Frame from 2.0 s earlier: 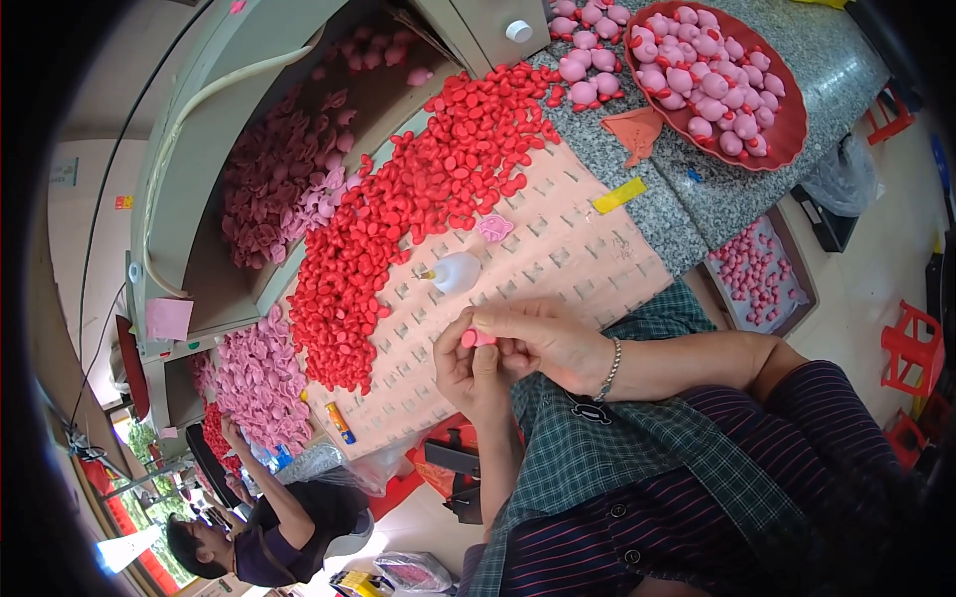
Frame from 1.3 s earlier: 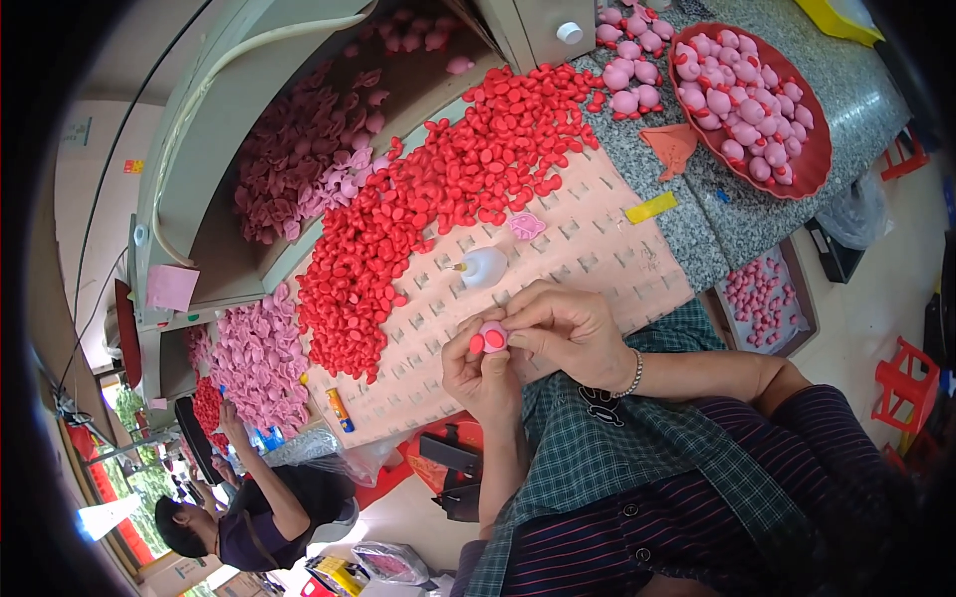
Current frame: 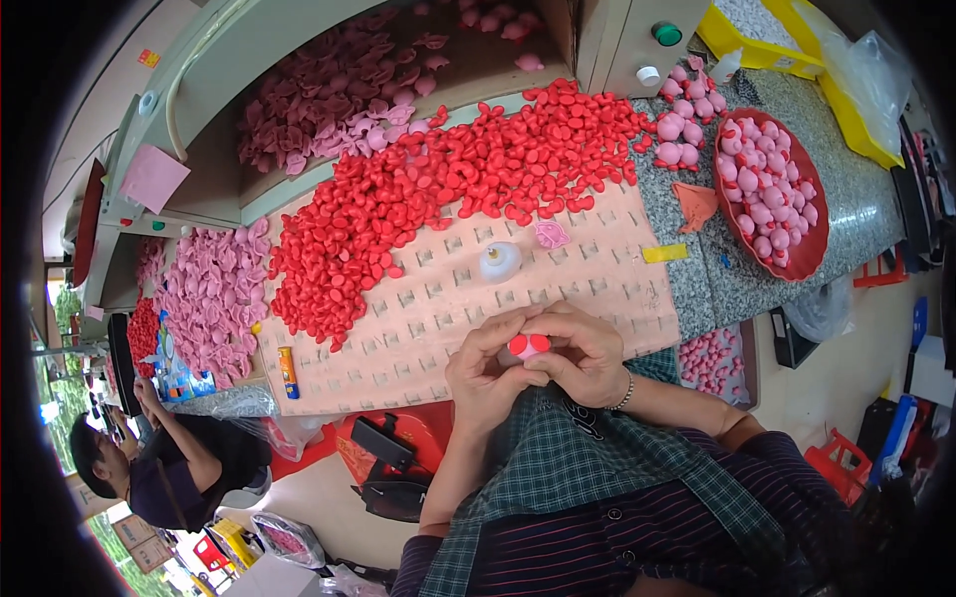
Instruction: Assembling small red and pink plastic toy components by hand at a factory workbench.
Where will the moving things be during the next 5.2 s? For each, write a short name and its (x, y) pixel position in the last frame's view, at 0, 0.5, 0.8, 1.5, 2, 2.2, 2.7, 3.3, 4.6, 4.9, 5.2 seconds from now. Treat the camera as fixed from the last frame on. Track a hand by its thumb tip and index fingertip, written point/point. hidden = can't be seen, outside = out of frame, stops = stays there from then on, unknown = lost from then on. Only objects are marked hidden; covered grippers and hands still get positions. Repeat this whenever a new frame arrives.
pink toy figure with red feet: (529, 346) (535, 353) (534, 360) (532, 356) (532, 341) (521, 343) (533, 331) (541, 333) (549, 342) (548, 342) (545, 335)
left hand: (548, 380)/(519, 320) (552, 388)/(531, 329) (548, 379)/(533, 315) (537, 378)/(533, 324) (548, 365)/(527, 308) (542, 358)/(508, 312) (535, 344)/(527, 294) (560, 367)/(529, 287) (563, 372)/(543, 308) stops
right hand: (527, 360)/(526, 328) (531, 365)/(532, 335) (531, 365)/(530, 340) (530, 363)/(529, 342) (531, 354)/(535, 327) (530, 349)/(529, 324) (545, 332)/(533, 296) (541, 351)/(533, 317) (546, 357)/(541, 329) (546, 357)/(540, 331) (545, 351)/(540, 322)

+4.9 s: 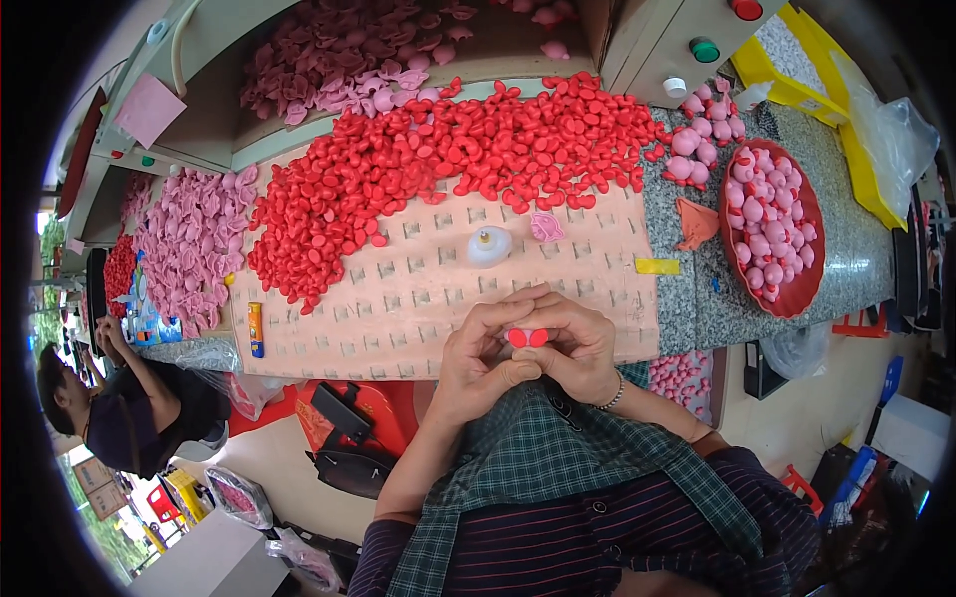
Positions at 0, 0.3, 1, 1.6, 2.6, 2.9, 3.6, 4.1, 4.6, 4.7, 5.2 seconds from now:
left hand: (537, 371)/(526, 304) (539, 363)/(525, 299) (538, 373)/(525, 311) (536, 373)/(525, 312) (536, 372)/(526, 311) (536, 374)/(526, 312) (524, 366)/(515, 297) (527, 349)/(505, 311) (527, 350)/(505, 307) (522, 349)/(506, 310) (514, 346)/(503, 319)
right hand: (522, 353)/(521, 325) (523, 346)/(523, 315) (522, 351)/(526, 326) (521, 351)/(527, 327) (523, 350)/(527, 331) (522, 349)/(526, 332) (523, 354)/(529, 333) (530, 355)/(528, 324) (534, 350)/(534, 316) (534, 353)/(532, 316) (532, 348)/(534, 306)

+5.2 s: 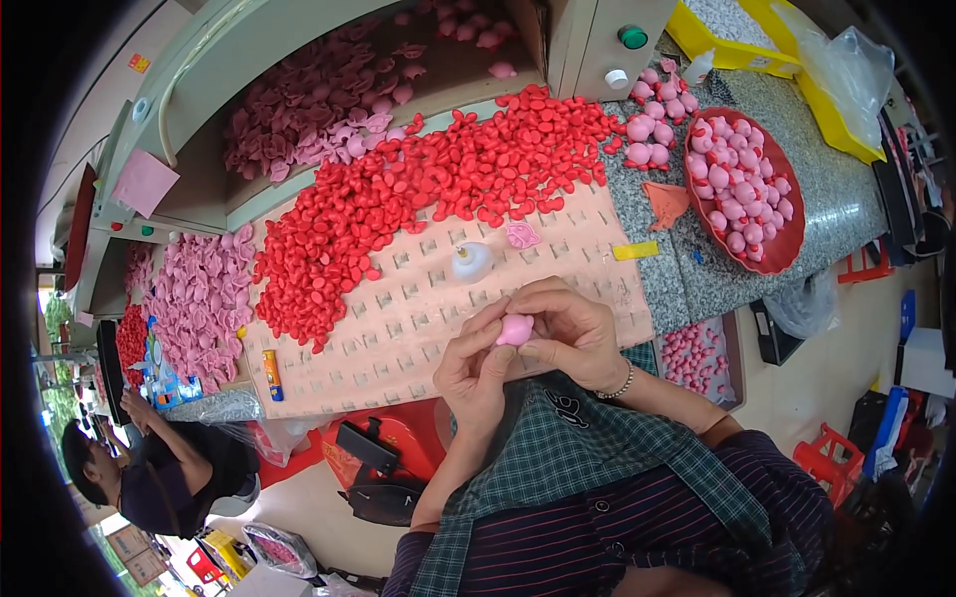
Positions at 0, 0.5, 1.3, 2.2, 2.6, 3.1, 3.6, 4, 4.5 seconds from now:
pink toy figure with red feet: (515, 330) (520, 329) (519, 322) (497, 324) (497, 323) (493, 323) (491, 321) (491, 325) (487, 341)
left hand: (511, 349)/(496, 325) (512, 342)/(506, 328) (510, 337)/(506, 322) (493, 337)/(479, 320) (492, 335)/(480, 319) (485, 334)/(478, 316) (480, 333)/(478, 311) (475, 332)/(477, 307) (456, 330)/(461, 302)
right hand: (527, 347)/(520, 307) (524, 345)/(519, 324) (521, 333)/(513, 310) (510, 339)/(504, 317) (512, 335)/(502, 316) (512, 330)/(504, 316) (517, 328)/(509, 318) (510, 340)/(497, 311) (503, 351)/(481, 324)

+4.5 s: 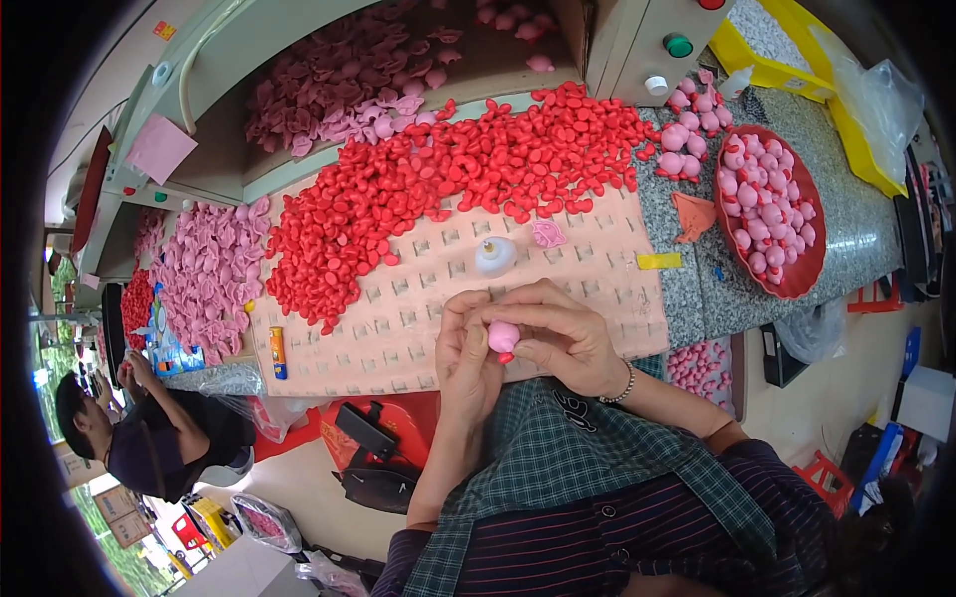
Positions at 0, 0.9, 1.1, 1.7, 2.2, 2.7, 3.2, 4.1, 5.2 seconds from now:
pink toy figure with red feet: (503, 339) (530, 321) (532, 323) (536, 326) (534, 326) (535, 326) (536, 327) (527, 326) (528, 324)
left hand: (472, 324)/(479, 296) (522, 337)/(515, 322) (522, 335)/(516, 324) (524, 334)/(520, 324) (527, 337)/(520, 323) (530, 335)/(522, 329) (531, 335)/(523, 329) (518, 340)/(504, 327) (518, 337)/(512, 330)
right hand: (519, 350)/(499, 321) (534, 336)/(529, 306) (536, 336)/(531, 308) (535, 338)/(534, 310) (540, 338)/(535, 311) (541, 335)/(533, 311) (541, 337)/(533, 311) (552, 323)/(537, 310) (536, 343)/(533, 311)

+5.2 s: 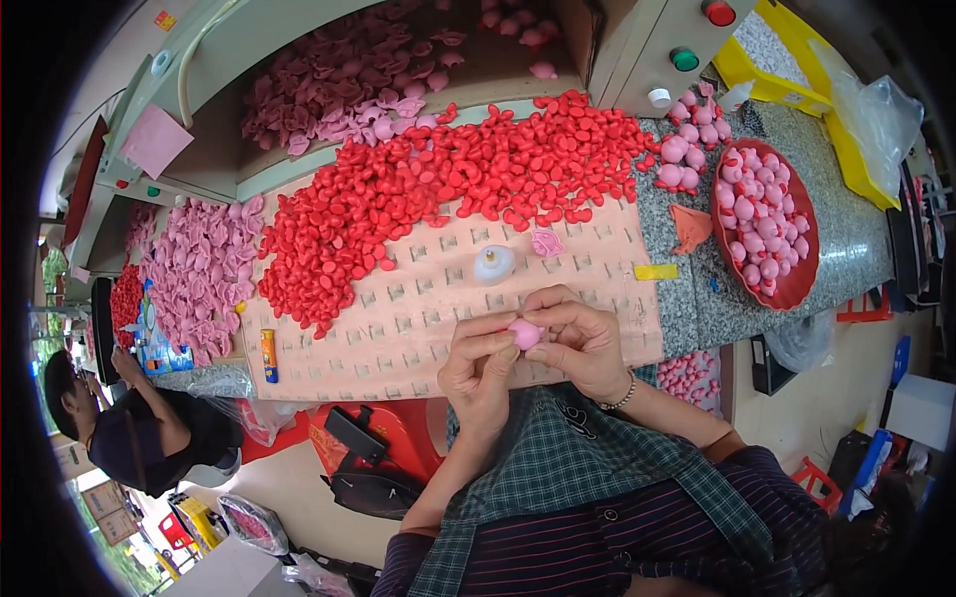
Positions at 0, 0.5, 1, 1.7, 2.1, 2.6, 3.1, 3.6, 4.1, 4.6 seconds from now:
pink toy figure with red feet: (526, 334) (602, 289) hidden hidden hidden hidden hidden hidden hidden hidden
pink plastic half shell: (545, 242) (545, 242) (545, 242) (545, 242) (545, 242) (545, 242) (545, 242) (555, 265) stops
left hand: (515, 347)/(509, 339) (495, 340)/(488, 316) (332, 300)/(309, 290) (245, 265)/(216, 267) (241, 273)/(224, 259) (205, 276)/(200, 265) (439, 310)/(427, 288) (435, 301)/(424, 281) (470, 212)/(484, 170) (388, 98)/(354, 85)
right hand: (533, 353)/(531, 321) (603, 302)/(609, 271) (758, 198)/(773, 175) (695, 243)/(693, 223) (671, 254)/(672, 242) (666, 269)/(669, 258) (650, 267)/(651, 252) (555, 275)/(553, 257) (555, 291)/(553, 281) (566, 283)/(559, 276)

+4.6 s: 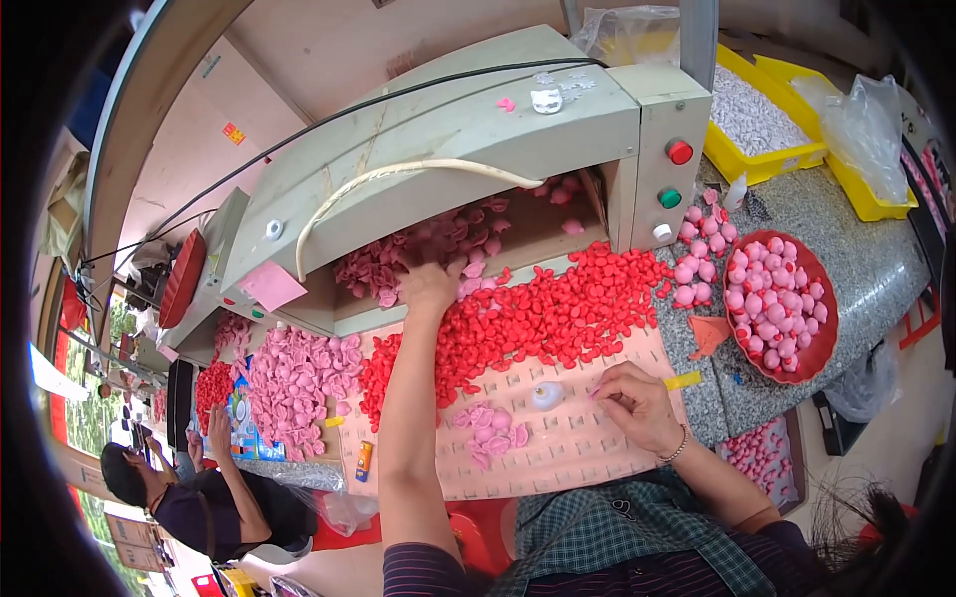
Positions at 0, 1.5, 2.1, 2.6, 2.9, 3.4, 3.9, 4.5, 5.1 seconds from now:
pink plastic half shell: (596, 391) (645, 370) (643, 367) (635, 370) (640, 365) (642, 367) (596, 442) (577, 451) (568, 449)
red plastic feet piece: hidden hidden hidden hidden hidden hidden (530, 454) (548, 465) (551, 458)
left hand: (457, 258)/(429, 246) (624, 410)/(617, 385) (491, 438)/(451, 427) (449, 417)/(414, 396) (441, 417)/(421, 403) (463, 396)/(452, 391) (524, 456)/(519, 448) (554, 470)/(554, 448) (548, 461)/(548, 441)
right hand: (608, 400)/(600, 396) (643, 375)/(648, 358) (641, 373)/(641, 357) (637, 374)/(636, 358) (640, 372)/(640, 356) (646, 371)/(646, 355) (609, 441)/(602, 422) (582, 453)/(576, 440) (575, 456)/(569, 443)

